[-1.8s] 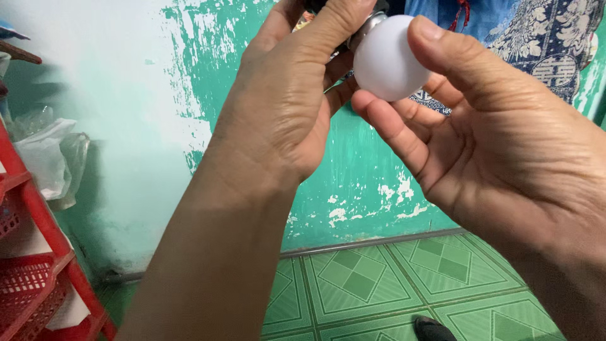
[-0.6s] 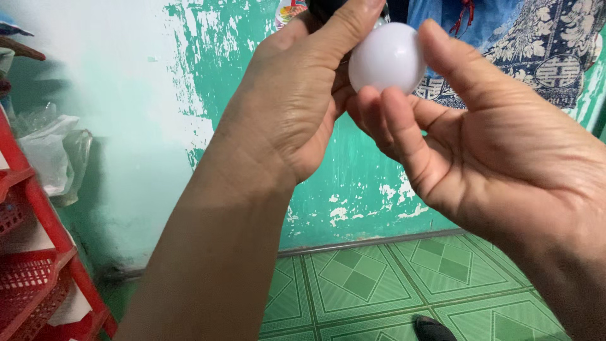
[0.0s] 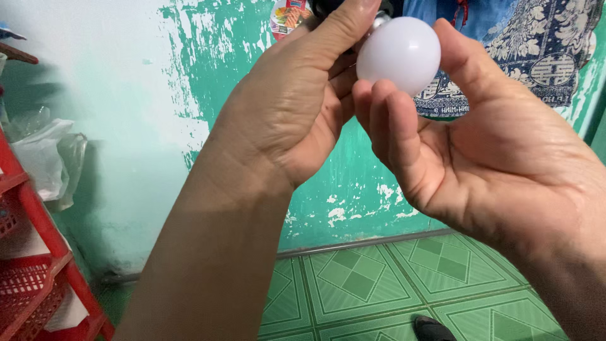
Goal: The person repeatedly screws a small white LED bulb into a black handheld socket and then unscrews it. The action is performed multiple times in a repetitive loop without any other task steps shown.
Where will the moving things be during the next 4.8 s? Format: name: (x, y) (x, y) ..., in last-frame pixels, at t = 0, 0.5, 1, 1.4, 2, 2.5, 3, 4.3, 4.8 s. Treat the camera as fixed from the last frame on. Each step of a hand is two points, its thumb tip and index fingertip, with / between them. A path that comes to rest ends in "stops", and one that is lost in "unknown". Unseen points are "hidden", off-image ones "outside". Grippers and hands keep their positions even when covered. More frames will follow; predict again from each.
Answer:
small white LED bulb: (398, 54) (381, 65) (386, 58) (387, 59) (393, 61) (375, 72) (388, 62) (542, 76) (500, 63)
black bulb socket: (336, 7) (336, 13) (331, 12) (335, 12) (338, 14) (335, 19) (332, 16) hidden (208, 9)
left hand: outside/(378, 10) outside/(377, 11) outside/(369, 6) outside/(368, 11) (359, 1)/(376, 17) outside/(373, 17) outside/(372, 11) outside outside
right hand: (446, 21)/(368, 81) (430, 27)/(361, 83) (438, 25)/(355, 92) (419, 38)/(358, 87) (436, 33)/(360, 90) (426, 40)/(355, 106) (438, 31)/(362, 94) (573, 62)/(501, 103) (539, 42)/(471, 91)

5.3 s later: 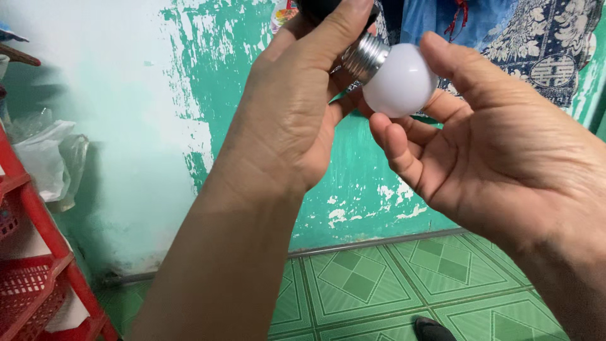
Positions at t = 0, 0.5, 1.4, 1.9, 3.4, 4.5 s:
small white LED bulb: (394, 76) (398, 72) (394, 68) (391, 66) (390, 71) (514, 92)
black bulb socket: (331, 10) (345, 18) (343, 21) (338, 15) (336, 16) (210, 10)
left hand: outside (384, 13)/(364, 10) (377, 1)/(375, 2) (368, 2)/(363, 8) (367, 5)/(364, 15) outside
right hand: (432, 37)/(386, 85) (438, 28)/(382, 80) (444, 31)/(365, 94) (430, 32)/(388, 65) (447, 26)/(370, 88) (543, 71)/(480, 114)

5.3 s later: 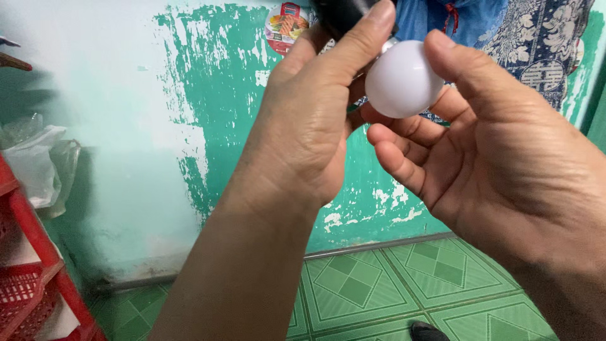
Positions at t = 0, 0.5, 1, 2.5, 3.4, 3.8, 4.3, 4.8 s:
small white LED bulb: (402, 78) (407, 82) (399, 86) (390, 91) (506, 105) (409, 78) (408, 71) (399, 71)
black bulb socket: (348, 16) (354, 22) (353, 22) (349, 26) (186, 9) (329, 20) (359, 15) (354, 18)
left hand: (388, 2)/(384, 13) (386, 1)/(393, 26) (387, 14)/(382, 20) (378, 21)/(379, 37) outside outside outside/(382, 4) outside/(387, 10)
right hand: (441, 38)/(393, 75) (456, 41)/(380, 98) (435, 54)/(395, 87) (436, 60)/(376, 111) (531, 90)/(483, 125) (448, 42)/(421, 73) (452, 32)/(378, 88) (444, 29)/(392, 71)

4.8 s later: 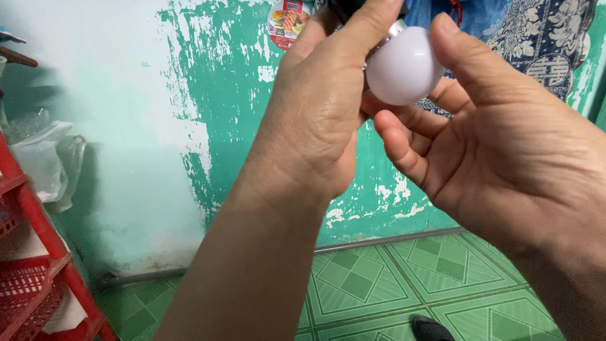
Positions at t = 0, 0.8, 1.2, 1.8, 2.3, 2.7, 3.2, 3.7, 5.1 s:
small white LED bulb: (403, 64) (351, 84) (348, 99) (325, 107) (277, 104) (259, 130) (275, 88) (362, 60) (359, 49)
black bulb socket: (358, 10) (393, 25) (419, 31) (410, 36) (415, 32) (432, 21) (435, 19) (414, 21) (412, 23)
left hand: outside/(391, 2) outside/(393, 39) outside/(403, 48) (312, 50)/(328, 79) (252, 47)/(275, 84) (239, 110)/(239, 118) (250, 61)/(271, 89) (364, 6)/(373, 43) (396, 67)/(371, 12)
right hand: (449, 21)/(396, 64) outside/(436, 28) outside/(426, 12) outside/(433, 18) outside/(451, 12) outside outside outside outside

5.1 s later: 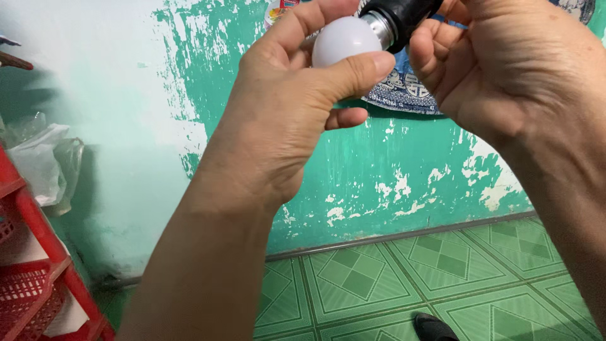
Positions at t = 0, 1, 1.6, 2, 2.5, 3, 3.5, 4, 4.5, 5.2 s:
small white LED bulb: (347, 45) (352, 65) (349, 71) (215, 53) (334, 76) (353, 57) (350, 56) (357, 55) (355, 64) (352, 65)
left hand: (384, 63)/(359, 7) outside/(370, 46) (360, 39)/(364, 43) (166, 30)/(225, 53) (332, 54)/(343, 58) outside/(365, 47) (383, 39)/(345, 19) outside/(367, 18) (327, 22)/(363, 54) (319, 17)/(370, 72)
right hand: outside outside outside/(446, 0) outside outside outside outside outside outside outside

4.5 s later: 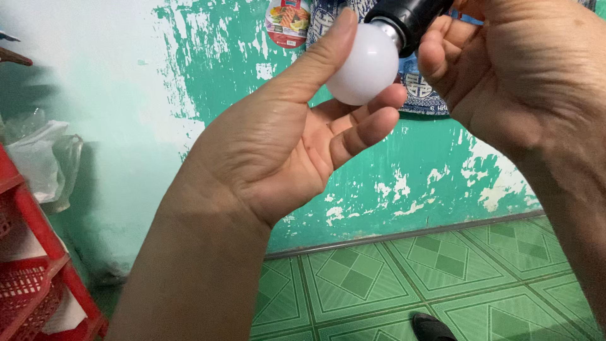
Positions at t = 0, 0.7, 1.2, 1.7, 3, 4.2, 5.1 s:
small white LED bulb: (363, 63) (360, 63) (356, 66) (348, 62) (352, 67) (350, 68) (350, 72)
black bulb socket: (407, 20) (404, 17) (400, 19) (395, 19) (398, 21) (393, 24) (393, 26)
left hand: (336, 19)/(371, 52) (329, 14)/(378, 70) (357, 38)/(371, 57) (376, 34)/(373, 39) (372, 26)/(369, 35) (340, 34)/(362, 56) (350, 33)/(366, 60)
right hand: outside outside outside outside outside outside outside/(428, 0)

